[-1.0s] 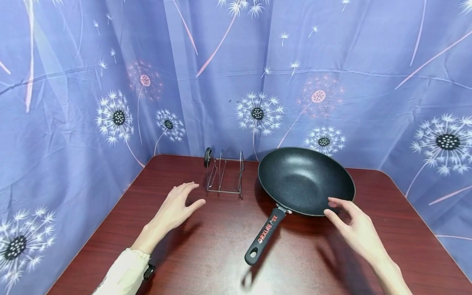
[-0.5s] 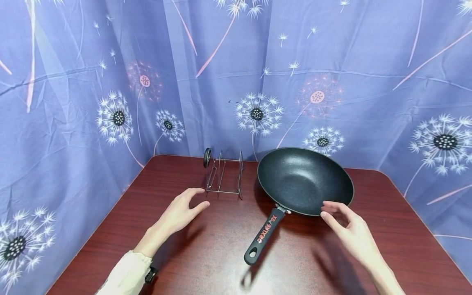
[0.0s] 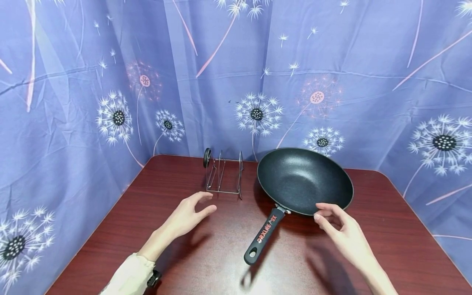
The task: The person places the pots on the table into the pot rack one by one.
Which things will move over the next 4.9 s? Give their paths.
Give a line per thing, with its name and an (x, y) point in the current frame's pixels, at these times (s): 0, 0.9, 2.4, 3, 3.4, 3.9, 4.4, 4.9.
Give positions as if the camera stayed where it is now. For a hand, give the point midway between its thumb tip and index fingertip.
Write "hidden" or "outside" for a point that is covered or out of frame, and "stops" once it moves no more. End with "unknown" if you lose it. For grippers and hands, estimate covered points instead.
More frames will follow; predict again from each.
left hand: (217, 201) (233, 211) (252, 228) (258, 231) (265, 233) (268, 233) (273, 229) (275, 230)
right hand: (317, 212) (303, 216) (283, 221) (278, 220) (277, 217) (274, 215) stops

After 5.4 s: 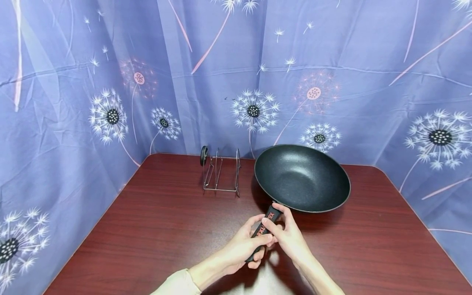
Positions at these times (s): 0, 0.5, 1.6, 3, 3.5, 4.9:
black wok with handle: (300, 181) (301, 181) (301, 176) (297, 156) (293, 151) (281, 131)
left hand: (273, 226) (276, 227) (276, 225) (271, 213) (267, 211) (256, 204)
right hand: (271, 212) (272, 213) (270, 212) (267, 201) (264, 197) (253, 190)

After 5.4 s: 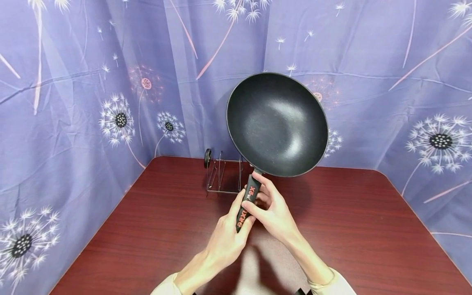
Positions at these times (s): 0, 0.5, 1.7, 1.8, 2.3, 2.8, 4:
black wok with handle: (277, 129) (268, 124) (250, 110) (248, 109) (242, 105) (232, 103) (215, 106)
left hand: (253, 203) (247, 202) (233, 201) (233, 201) (229, 203) (224, 203) (210, 205)
right hand: (250, 189) (244, 187) (232, 184) (231, 184) (227, 186) (221, 186) (209, 187)

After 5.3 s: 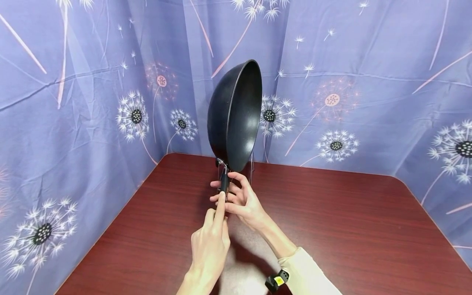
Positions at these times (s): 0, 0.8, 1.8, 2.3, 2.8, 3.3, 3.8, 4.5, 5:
black wok with handle: (235, 119) (238, 125) (241, 128) (242, 128) (248, 132) (250, 136) (246, 142) (252, 147) (257, 149)
left hand: (227, 207) (232, 208) (237, 211) (240, 212) (245, 216) (246, 218) (247, 221) (251, 225) (256, 228)
right hand: (228, 190) (232, 191) (236, 194) (239, 195) (243, 197) (246, 200) (245, 203) (249, 207) (254, 210)

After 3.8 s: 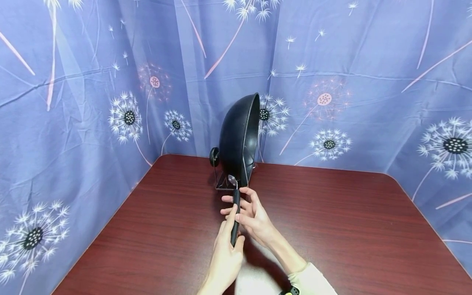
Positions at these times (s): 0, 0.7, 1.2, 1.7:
black wok with handle: (240, 142) (245, 147) (251, 149) (254, 151)
left hand: (242, 221) (245, 225) (250, 227) (253, 227)
right hand: (239, 203) (243, 206) (248, 209) (250, 210)

